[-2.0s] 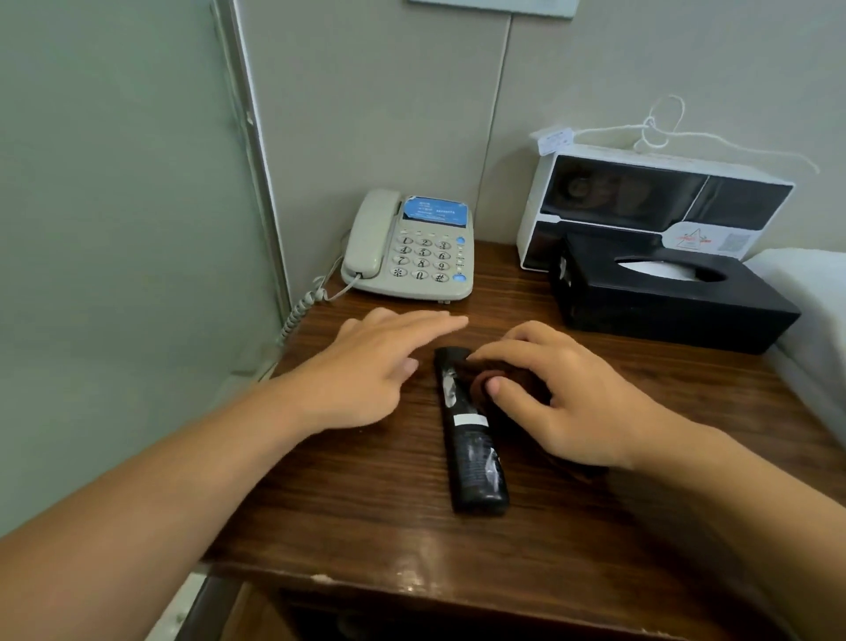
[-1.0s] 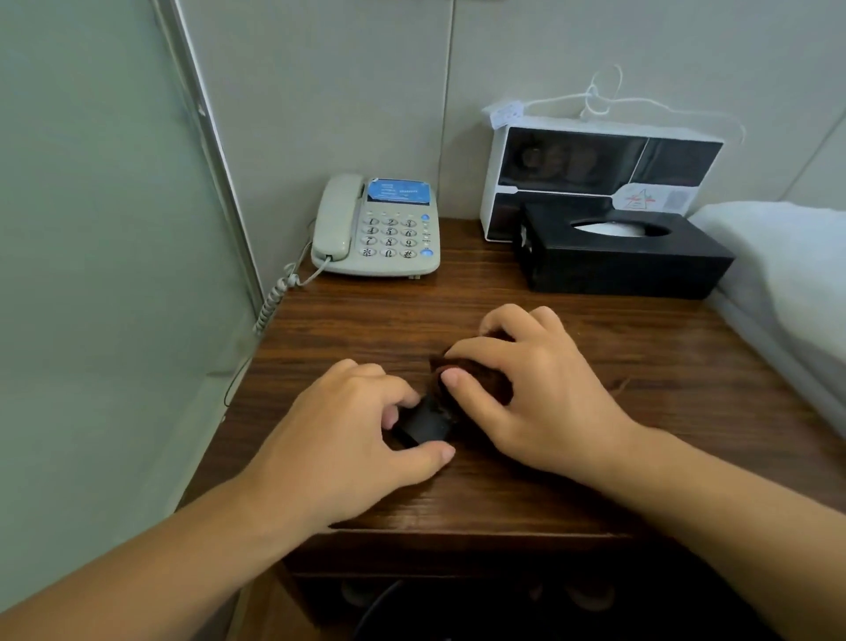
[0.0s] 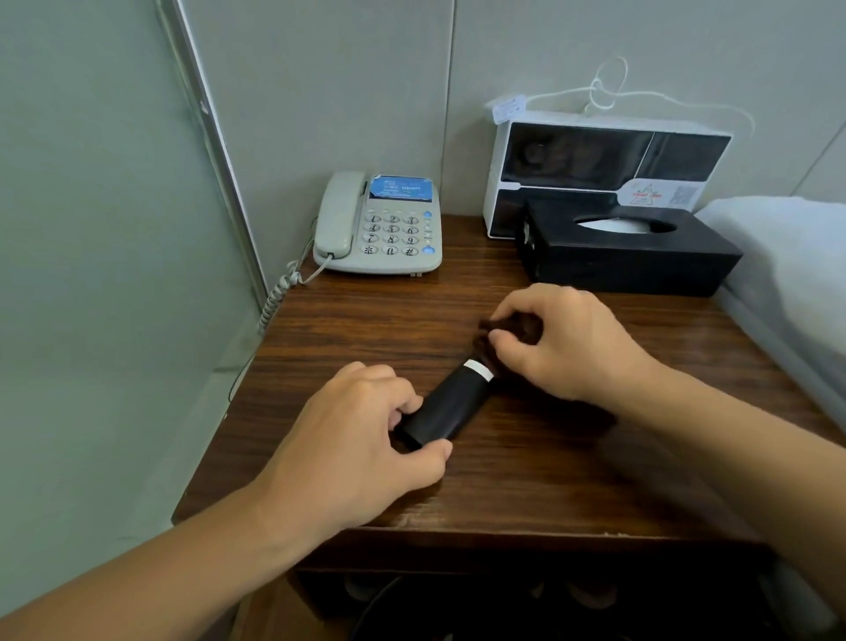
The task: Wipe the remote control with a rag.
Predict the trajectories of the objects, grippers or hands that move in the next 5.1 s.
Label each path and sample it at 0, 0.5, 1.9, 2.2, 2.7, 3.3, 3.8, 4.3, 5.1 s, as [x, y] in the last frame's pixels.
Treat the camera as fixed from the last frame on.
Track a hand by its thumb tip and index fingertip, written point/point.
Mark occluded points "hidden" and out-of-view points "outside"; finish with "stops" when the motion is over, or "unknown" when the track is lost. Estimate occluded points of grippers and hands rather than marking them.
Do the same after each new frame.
black remote control: [471, 379] [434, 418] [493, 367] [505, 371] [505, 370] [504, 369] [521, 363] [515, 370] [523, 364]
dark brown rag: [520, 330] [485, 380] [551, 352] [581, 329] [566, 326] [574, 334] [614, 330] [550, 360] [587, 340]
left hand: [455, 449]/[427, 420] [457, 449]/[422, 431] [512, 387]/[495, 358] [511, 398]/[503, 367] [507, 400]/[495, 374] [510, 392]/[497, 358] [519, 392]/[507, 335] [518, 399]/[510, 361] [506, 376]/[497, 360]
right hand: [487, 329]/[483, 319] [451, 382]/[445, 366] [526, 318]/[518, 312] [542, 332]/[537, 313] [538, 317]/[533, 303] [543, 334]/[550, 319] [577, 337]/[580, 316] [516, 354]/[500, 330] [568, 325]/[563, 298]

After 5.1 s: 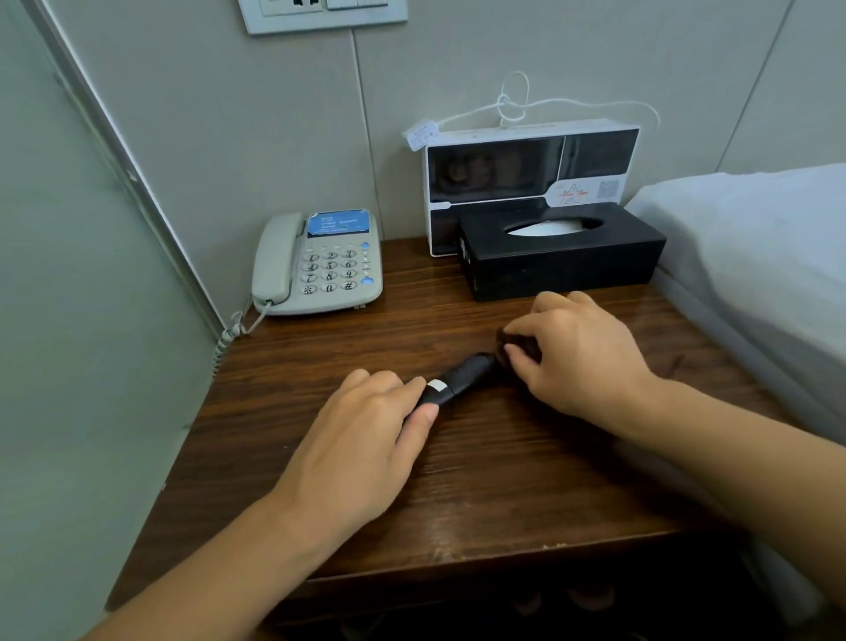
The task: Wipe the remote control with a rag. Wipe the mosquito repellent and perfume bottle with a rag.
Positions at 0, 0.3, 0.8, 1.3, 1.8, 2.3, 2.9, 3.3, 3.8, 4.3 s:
black remote control: [434, 393] [404, 390] [355, 384] [328, 431] [301, 356] [294, 370] stops
dark brown rag: [521, 349] [530, 348] [531, 344] [522, 347] [537, 338] [819, 348] hidden hidden hidden hidden
left hand: [434, 401]/[434, 383] [390, 368]/[398, 358] [351, 393]/[355, 344] [341, 371]/[330, 333] [326, 377]/[319, 331] [676, 297]/[664, 226] outside outside outside outside
right hand: [499, 338]/[494, 311] [507, 341]/[506, 311] [510, 339]/[508, 308] [497, 346]/[496, 315] [509, 337]/[504, 309] [748, 312]/[736, 296] unknown

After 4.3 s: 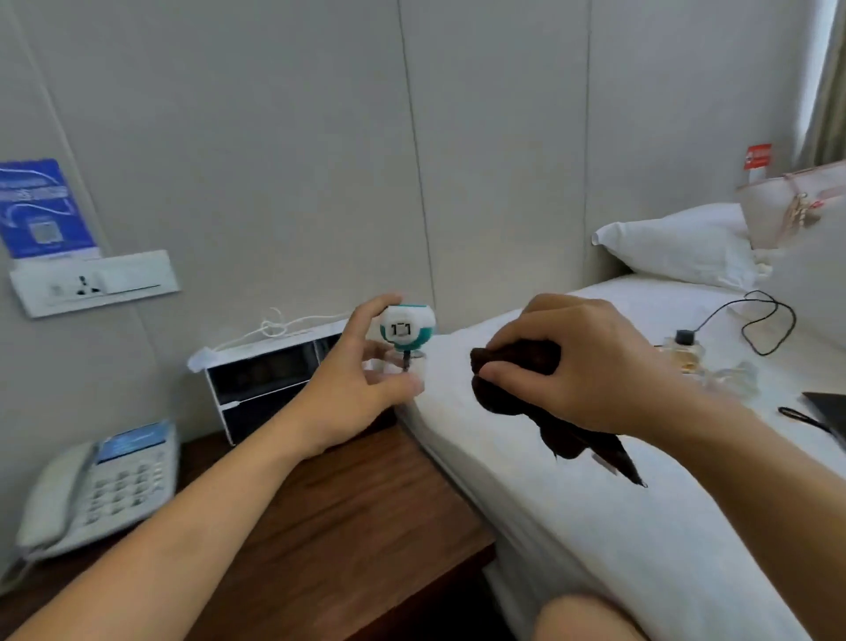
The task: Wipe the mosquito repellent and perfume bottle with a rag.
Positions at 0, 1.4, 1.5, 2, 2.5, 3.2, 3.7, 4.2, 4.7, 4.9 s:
dark brown rag: [535, 397] [212, 537] [213, 539] [215, 533] [195, 548] [215, 538] [248, 544] [234, 523] [217, 536] [222, 517]
white and teal plug-in mosquito repellent: [407, 330] [140, 540] [141, 536] [171, 557] [137, 590] [152, 562] [177, 557] [171, 537] [151, 569] [159, 567]
left hand: [421, 382]/[407, 299] [131, 562]/[133, 506] [133, 556]/[141, 507] [182, 588]/[175, 531] [171, 584]/[155, 556] [166, 560]/[179, 542] [156, 561]/[192, 522] [170, 534]/[182, 498] [160, 570]/[184, 516] [163, 579]/[188, 528]
right hand: [488, 368]/[486, 359] [188, 497]/[188, 483] [187, 492]/[186, 481] [183, 482]/[190, 471] [158, 567]/[143, 546] [182, 542]/[165, 529] [207, 500]/[195, 485] [207, 491]/[202, 458] [185, 536]/[182, 514] [189, 519]/[182, 508]

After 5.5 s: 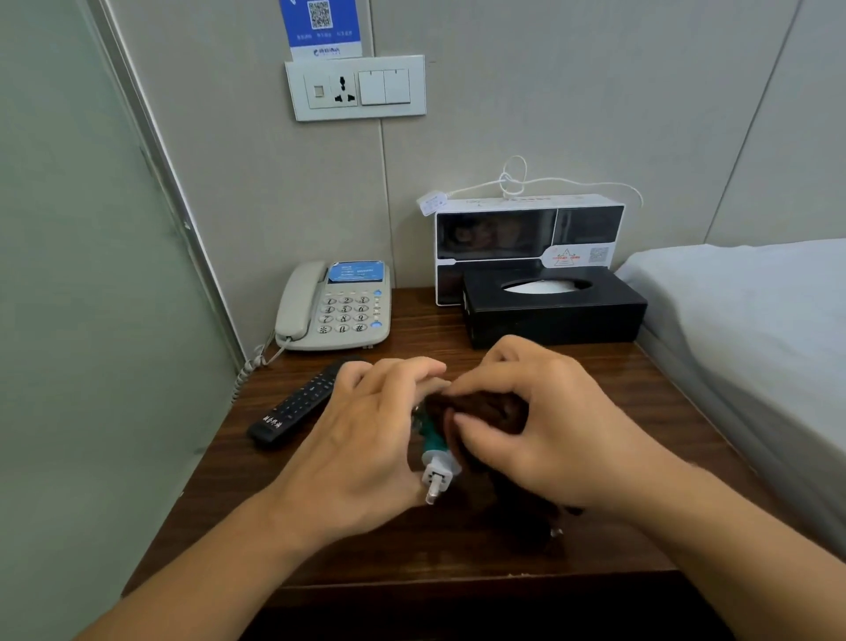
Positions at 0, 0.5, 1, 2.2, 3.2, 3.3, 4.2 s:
dark brown rag: [492, 420] [485, 428] [533, 437] [493, 435] [497, 416] [495, 411] [509, 452]
white and teal plug-in mosquito repellent: [434, 443] [442, 473] [446, 422] [409, 403] [412, 393] [415, 396] [413, 364]
left hand: [458, 476]/[442, 361] [464, 495]/[463, 362] [469, 463]/[450, 353] [451, 431]/[439, 361] [451, 431]/[429, 343] [444, 461]/[437, 351] [422, 401]/[408, 287]
right hand: [453, 421]/[434, 392] [451, 436]/[431, 408] [481, 375]/[476, 360] [469, 375]/[457, 345] [453, 438]/[450, 359] [464, 440]/[450, 351] [454, 422]/[446, 388]

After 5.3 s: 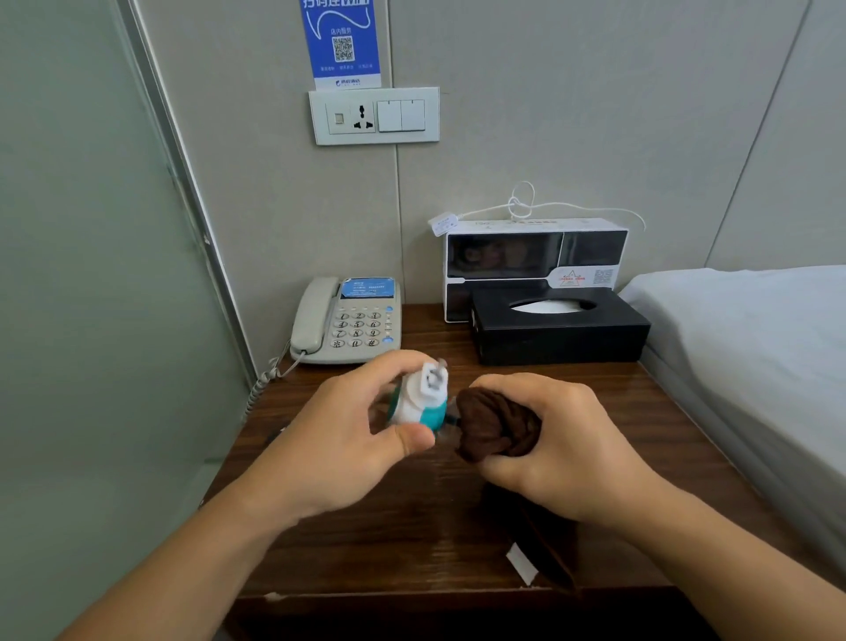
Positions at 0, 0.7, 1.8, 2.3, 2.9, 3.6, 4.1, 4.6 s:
dark brown rag: [502, 436] [643, 435] [649, 437] [791, 440] outside hidden hidden outside
white and teal plug-in mosquito repellent: [424, 402] [545, 344] [617, 345] stops
left hand: [440, 436]/[449, 365] [535, 353]/[578, 332] [621, 351]/[639, 320] [702, 321]/[759, 275] outside outside outside outside
right hand: [467, 454]/[463, 415] [622, 445]/[632, 396] [632, 443]/[633, 397] [731, 399]/[756, 368] outside outside outside outside

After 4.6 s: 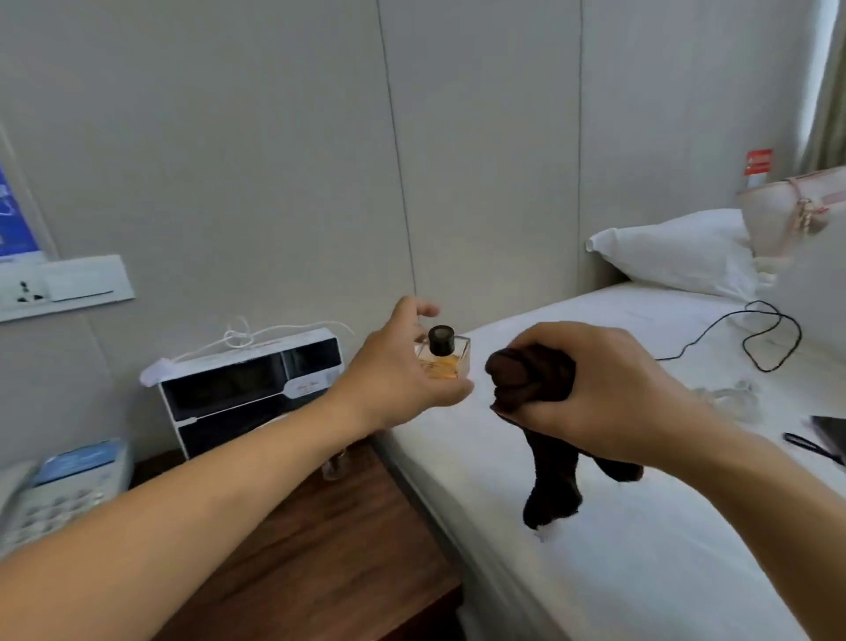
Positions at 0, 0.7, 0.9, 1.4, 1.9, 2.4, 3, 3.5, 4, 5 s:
dark brown rag: [549, 430] [191, 591] [198, 603] outside outside outside [144, 631] outside outside outside
square glass perfume bottle with black cap: [443, 358] outside outside outside outside outside outside outside outside outside
left hand: [477, 384]/[444, 312] outside/[96, 630] outside/[96, 608] outside/[86, 607] outside/[94, 617] outside/[86, 629] outside outside outside outside
right hand: [499, 407]/[509, 373] [129, 599]/[152, 549] [150, 613]/[159, 568] [125, 610]/[150, 596] [121, 612]/[115, 580] outside/[81, 632] outside/[86, 632] outside outside outside

